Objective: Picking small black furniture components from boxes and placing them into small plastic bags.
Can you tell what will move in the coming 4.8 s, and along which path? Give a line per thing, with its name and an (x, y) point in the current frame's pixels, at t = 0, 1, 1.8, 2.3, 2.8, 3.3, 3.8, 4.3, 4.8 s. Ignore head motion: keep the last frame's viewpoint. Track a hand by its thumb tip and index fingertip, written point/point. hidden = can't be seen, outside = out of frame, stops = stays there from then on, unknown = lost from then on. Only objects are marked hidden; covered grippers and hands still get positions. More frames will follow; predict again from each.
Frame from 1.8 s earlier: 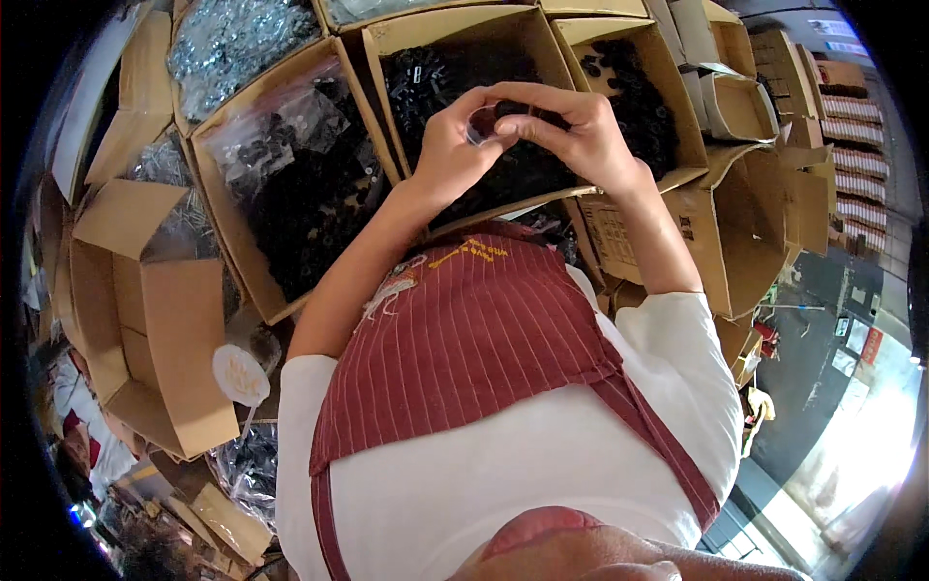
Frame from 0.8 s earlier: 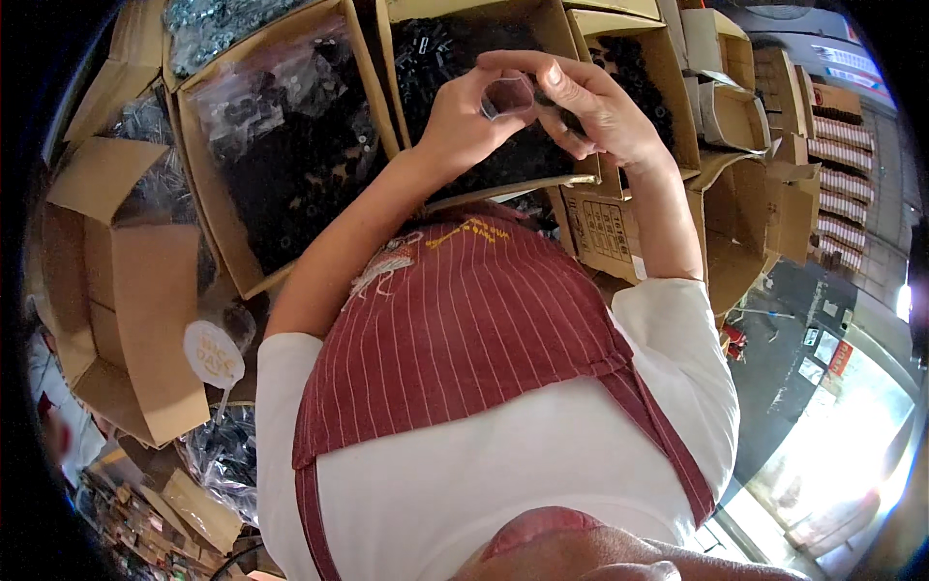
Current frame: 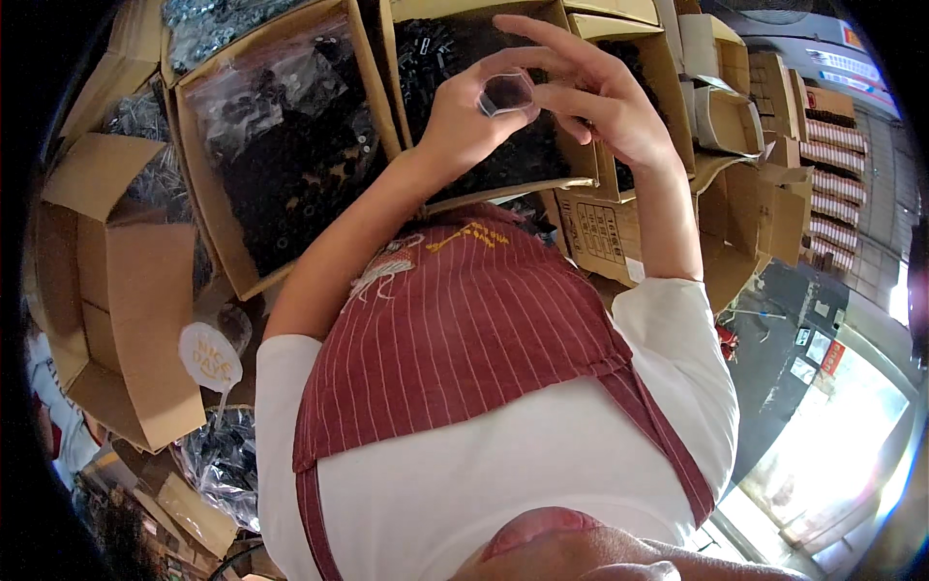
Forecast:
small clear zip bag: (507, 96) (503, 92) (535, 90) (521, 138) (555, 185) (574, 200) (580, 224) (565, 232) hidden
left hand: (532, 110)/(532, 71) (534, 106)/(528, 92) (514, 86)/(529, 70) (514, 108)/(524, 103) (555, 158)/(561, 155) (559, 164)/(564, 161) (580, 195)/(582, 191) (552, 203)/(551, 199) (355, 160)/(346, 140)
right hand: (542, 91)/(509, 26) (657, 71)/outside (564, 100)/(572, 85) (539, 127)/(552, 110) (576, 179)/(590, 172) (601, 212)/(611, 204) (596, 230)/(603, 219) (598, 244)/(601, 230) (608, 194)/(606, 178)

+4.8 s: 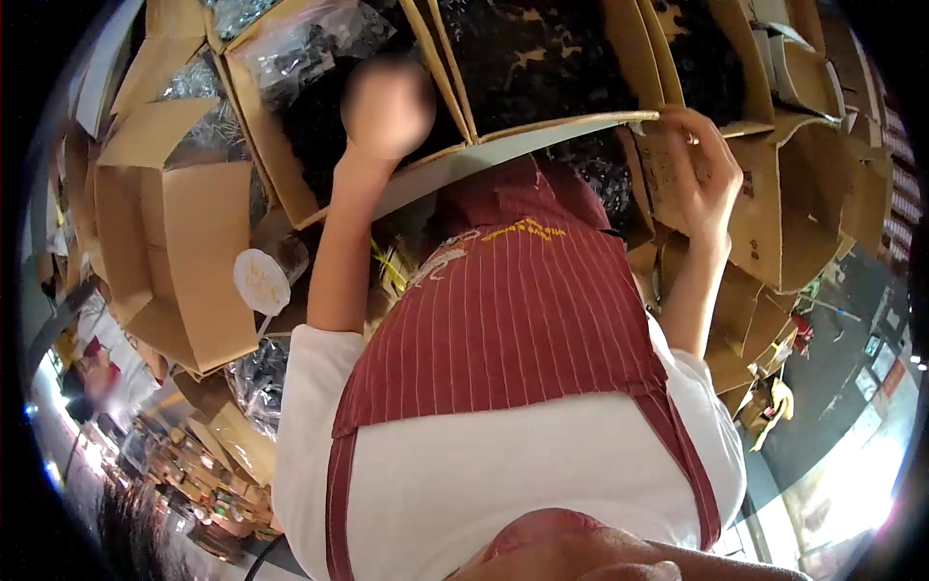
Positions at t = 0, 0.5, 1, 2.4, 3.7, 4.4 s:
small clear zip bag: hidden (426, 83) (494, 39) outside (519, 20) (523, 19)
left hand: (414, 96)/(404, 78) (406, 45)/(393, 55) (482, 50)/(457, 37) (510, 2)/outside (541, 27)/(529, 2) (552, 29)/outside
right hand: (675, 131)/(671, 114) (477, 107)/(432, 78) (553, 21)/(513, 5) (534, 9)/outside (559, 3)/outside outside

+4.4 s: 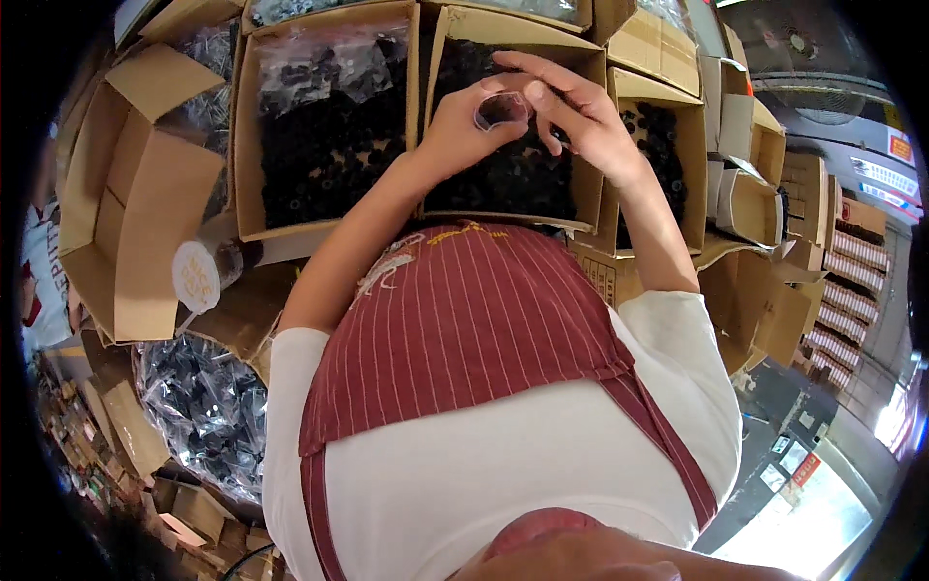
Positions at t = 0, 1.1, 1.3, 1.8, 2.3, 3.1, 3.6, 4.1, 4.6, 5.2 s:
small clear zip bag: (501, 110) (503, 111) (502, 109) (497, 106) (499, 104) (480, 114) (479, 114) (504, 127) (508, 130) (515, 129)
handful of small black plastic clips: (556, 116) (547, 86) (548, 82) (542, 77) (544, 103) hidden hidden hidden hidden hidden
handful of round black caps: hidden hidden hidden hidden hidden hidden (624, 165) (607, 140) (569, 139) (533, 115)
left hand: (523, 127)/(523, 93) (526, 132)/(525, 93) (526, 129)/(524, 89) (524, 120)/(520, 96) (527, 122)/(522, 90) (495, 93)/(511, 80) (485, 86)/(496, 79) (527, 149)/(526, 134) (528, 150)/(533, 121) (533, 150)/(536, 126)
right hand: (533, 82)/(503, 68) (564, 73)/(517, 38) (556, 84)/(531, 43) (556, 71)/(539, 38) (519, 106)/(491, 58) (629, 110)/(634, 96) (624, 147)/(616, 147) (609, 125)/(577, 97) (557, 100)/(516, 93) (555, 151)/(505, 74)

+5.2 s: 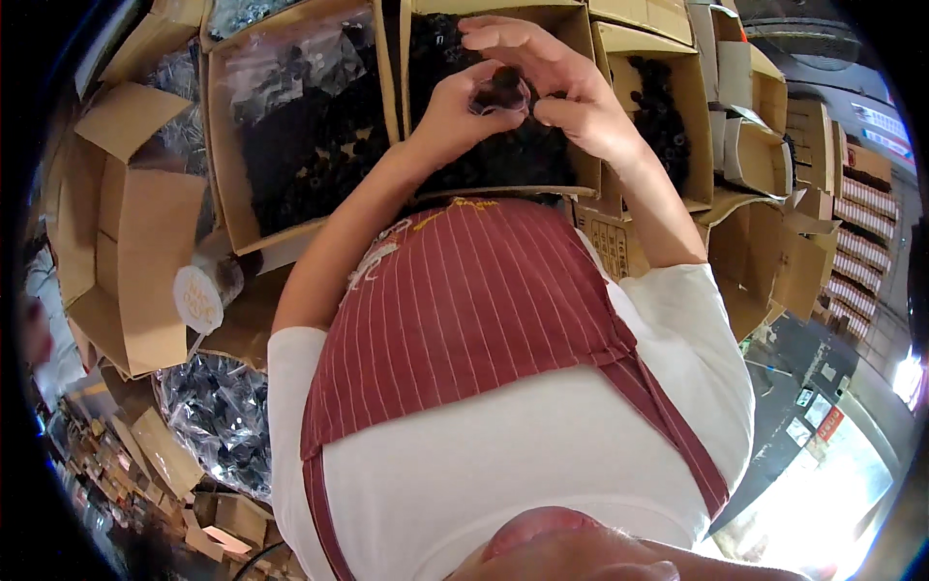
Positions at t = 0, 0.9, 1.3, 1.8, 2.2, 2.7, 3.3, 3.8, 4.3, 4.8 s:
small clear zip bag: (499, 99) (485, 89) (477, 84) (478, 92) (490, 108) (513, 82) (517, 146) (590, 226) hidden hidden
small clear zip bag: hidden hidden hidden hidden hidden hidden hidden hidden (250, 70) (435, 160)
single round black cap: hidden (609, 52) (560, 48) (512, 77) hidden hidden hidden hidden hidden hidden
left hand: (521, 118)/(521, 93) (515, 105)/(509, 86) (506, 97)/(501, 80) (509, 105)/(505, 75) (513, 118)/(508, 82) (495, 83)/(503, 59) (506, 110)/(506, 111) (361, 35)/(358, 29) (226, 47)/(229, 27) (453, 124)/(412, 124)
right hand: (543, 117)/(475, 43) (613, 60)/(610, 53) (579, 50)/(548, 59) (534, 77)/(512, 66) (502, 61)/(466, 49) (540, 86)/(542, 76) (532, 122)/(533, 111) (630, 234)/(631, 225) (609, 211)/(610, 184) (505, 132)/(463, 121)

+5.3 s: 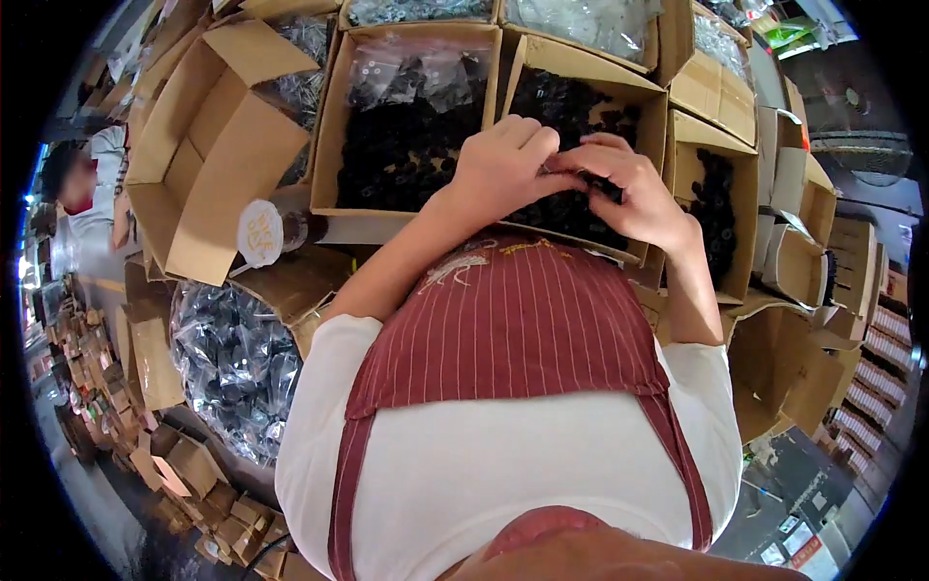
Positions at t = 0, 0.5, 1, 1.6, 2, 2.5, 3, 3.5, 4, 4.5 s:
small clear zip bag: (563, 168) (556, 107) (536, 110) (552, 128) (574, 158) (575, 150) (576, 154) (572, 145) (574, 152) (566, 144)
handful of small black plastic clips: hidden hidden (591, 168) (623, 162) (618, 157) (625, 160) (625, 132) (625, 168) (605, 126) hidden
left hand: (570, 183)/(544, 152) (575, 129)/(562, 107) (564, 123)/(556, 109) (573, 137)/(569, 126) (593, 172)/(592, 145) (588, 169)/(599, 129) (592, 170)/(591, 147) (593, 160)/(597, 132) (591, 169)/(593, 149) (591, 162)/(591, 144)
right hand: (600, 198)/(562, 170) (581, 134)/(589, 102) (579, 172)/(590, 157) (645, 133)/(604, 130) (623, 146)/(599, 131) (613, 126)/(582, 130) (643, 118)/(611, 91) (603, 141)/(578, 104) (662, 75)/(591, 72) (714, 119)/(696, 104)

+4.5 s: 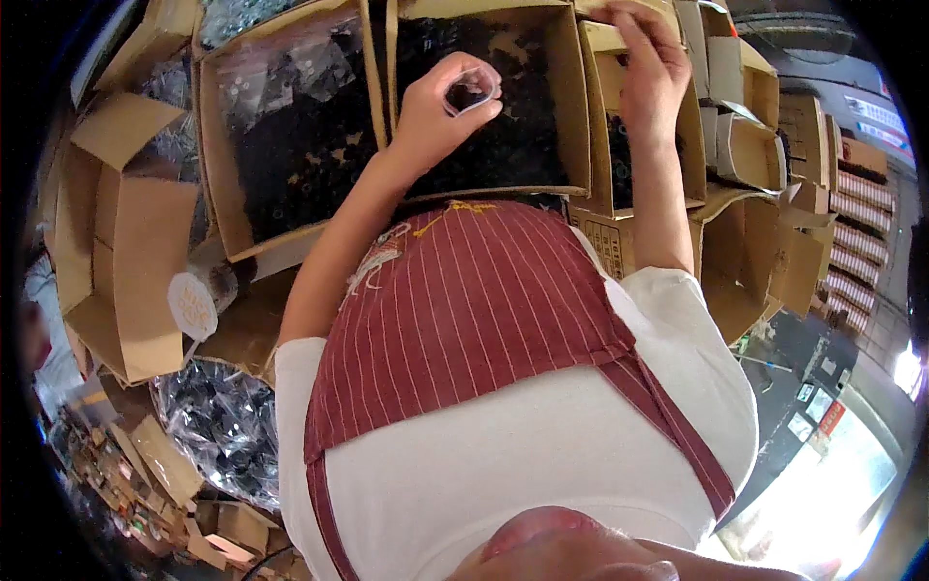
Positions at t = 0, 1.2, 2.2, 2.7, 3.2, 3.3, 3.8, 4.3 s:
handful of round black caps: hidden (612, 130) (542, 93) (535, 81) (539, 92) (542, 89) (509, 58) (518, 62)
left hand: (503, 103)/(498, 83) (490, 102)/(487, 91) (502, 106)/(495, 93) (501, 99)/(501, 54) (502, 99)/(506, 53) (505, 101)/(507, 53) (501, 91)/(489, 76) (497, 91)/(489, 62)
right hand: (638, 25)/(614, 13) (597, 144)/(587, 124) (552, 55)/(516, 75) (519, 38)/(484, 69) (510, 32)/(476, 79) (511, 27)/(477, 70) (526, 45)/(479, 37) (513, 71)/(466, 47)

